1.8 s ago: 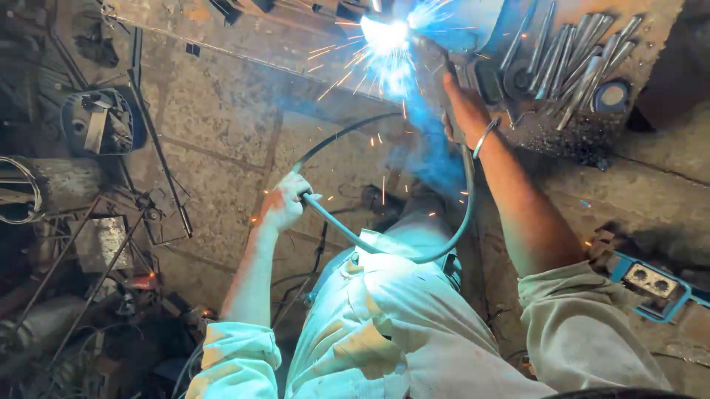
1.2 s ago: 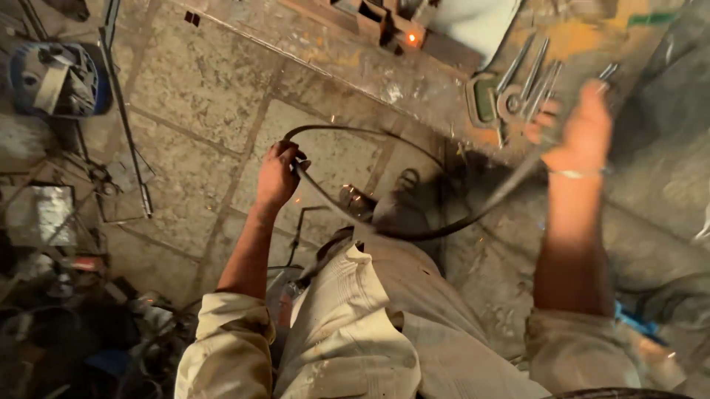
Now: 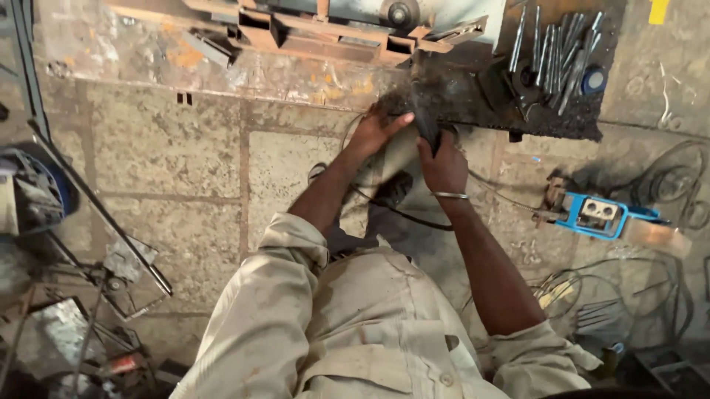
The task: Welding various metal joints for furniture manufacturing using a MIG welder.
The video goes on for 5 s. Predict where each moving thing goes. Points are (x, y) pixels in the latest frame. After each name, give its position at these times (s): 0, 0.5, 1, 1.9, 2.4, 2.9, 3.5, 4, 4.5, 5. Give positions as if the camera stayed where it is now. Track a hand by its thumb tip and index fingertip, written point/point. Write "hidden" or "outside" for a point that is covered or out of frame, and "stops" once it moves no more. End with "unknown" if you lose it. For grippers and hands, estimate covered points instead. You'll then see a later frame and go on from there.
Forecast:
left hand: (410, 118)/(391, 102) (404, 107)/(394, 114) (405, 102)/(397, 111) (408, 115)/(398, 121) (408, 106)/(405, 117) (409, 109)/(402, 118) (411, 110)/(404, 125) (410, 110)/(398, 121) stops
right hand: (419, 140)/(438, 134) (409, 131)/(430, 133) (409, 126)/(434, 126) (414, 134)/(429, 138) stops

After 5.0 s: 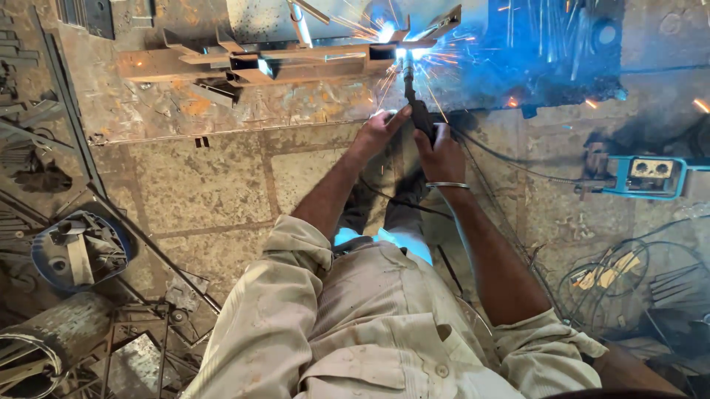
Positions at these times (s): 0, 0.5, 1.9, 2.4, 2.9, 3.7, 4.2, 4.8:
MIG welding torch with cable: (420, 114) (420, 115) hidden outside outside outside outside (237, 22)
left hand: (406, 111)/(397, 121) (409, 110)/(401, 124) (334, 141)/(334, 144) (298, 161)/(302, 163) (285, 231)/(289, 233) (264, 173)/(258, 170) (246, 288)/(248, 291) (217, 181)/(212, 189)

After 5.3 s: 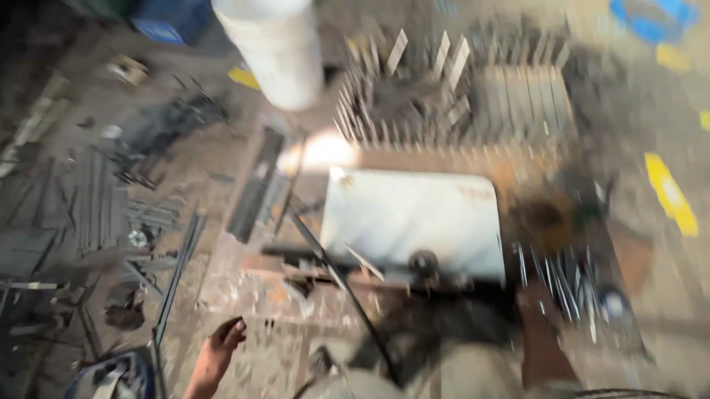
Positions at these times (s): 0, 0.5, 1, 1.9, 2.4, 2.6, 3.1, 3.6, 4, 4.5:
MIG welding torch with cable: (307, 236) (307, 236) (315, 206) (305, 196) (305, 196) (305, 196) (305, 196) (305, 196) (305, 196) (313, 195)
small flat steel bracket: (295, 289) hidden hidden hidden (284, 276) (260, 279) (273, 257) (277, 255) (288, 259) (289, 261)
left hand: (239, 322)/(238, 321) (238, 238)/(250, 230) (227, 202)/(232, 218) (265, 248)/(272, 242) (268, 245)/(277, 239) (269, 248)/(278, 240) (264, 251)/(277, 241) (266, 251)/(281, 244) stops
right hand: (522, 284)/(527, 285) (453, 303)/(453, 302) (244, 300)/(267, 288) (232, 302)/(247, 303) (267, 269)/(276, 266) (247, 272)/(259, 274) (245, 254)/(250, 238) (254, 246)/(251, 228) (268, 209)/(284, 200) (305, 211)/(314, 208)

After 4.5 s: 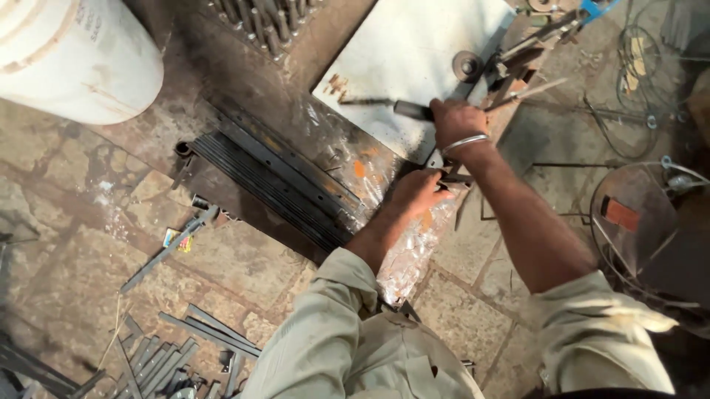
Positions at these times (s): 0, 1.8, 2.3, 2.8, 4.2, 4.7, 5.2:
MIG welding torch with cable: (417, 111) (428, 232) (426, 231) (424, 231) (392, 201) (393, 194) (393, 192)
small flat steel bracket: (455, 180) hidden hidden hidden (447, 151) stops
right hand: (444, 126)/(442, 115) (430, 236)/(421, 245) (425, 233)/(420, 240) (423, 235)/(418, 244) (380, 198)/(395, 205) (381, 189)/(391, 199) (382, 188)/(388, 198)

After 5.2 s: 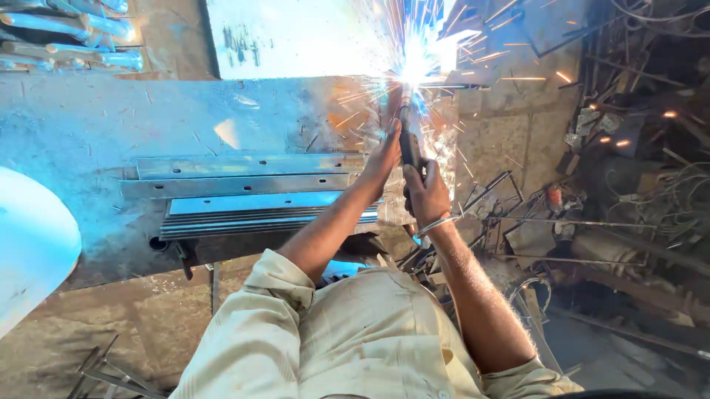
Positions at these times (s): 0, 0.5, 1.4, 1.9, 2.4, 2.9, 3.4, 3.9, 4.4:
MIG welding torch with cable: (409, 149) (412, 150) (412, 151) (416, 151) (421, 154) (433, 154) stops
left hand: (397, 125)/(412, 134) (397, 127)/(401, 130) (398, 128)/(412, 136) (402, 128)/(409, 146) (408, 132)/(409, 132) (421, 134)/(417, 134) stops
right hand: (406, 167)/(413, 164) (410, 168)/(413, 161) (409, 169)/(416, 164) (415, 171)/(419, 165) (424, 173)/(425, 165) (439, 174)/(436, 162) stops

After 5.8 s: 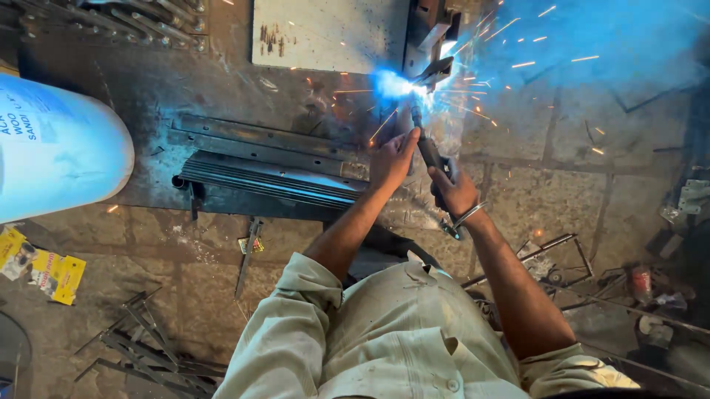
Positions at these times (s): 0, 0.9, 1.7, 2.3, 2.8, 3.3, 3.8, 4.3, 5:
MIG welding torch with cable: (429, 152) (505, 170) outside outside outside (523, 17) (516, 26) (512, 35) (520, 34)
left hand: (416, 131)/(414, 135) (435, 167)/(406, 144) (574, 217)/(559, 175) (527, 122)/(515, 129) (520, 78)/(500, 91) (521, 45)/(489, 75) (525, 38)/(491, 71) (526, 48)/(492, 72) (531, 46)/(498, 70)
right hand: (431, 168)/(433, 159) (503, 181)/(502, 167) outside outside outside (548, 8)/(536, 6) (537, 22)/(520, 14) (533, 31)/(512, 18) (542, 28)/(530, 22)

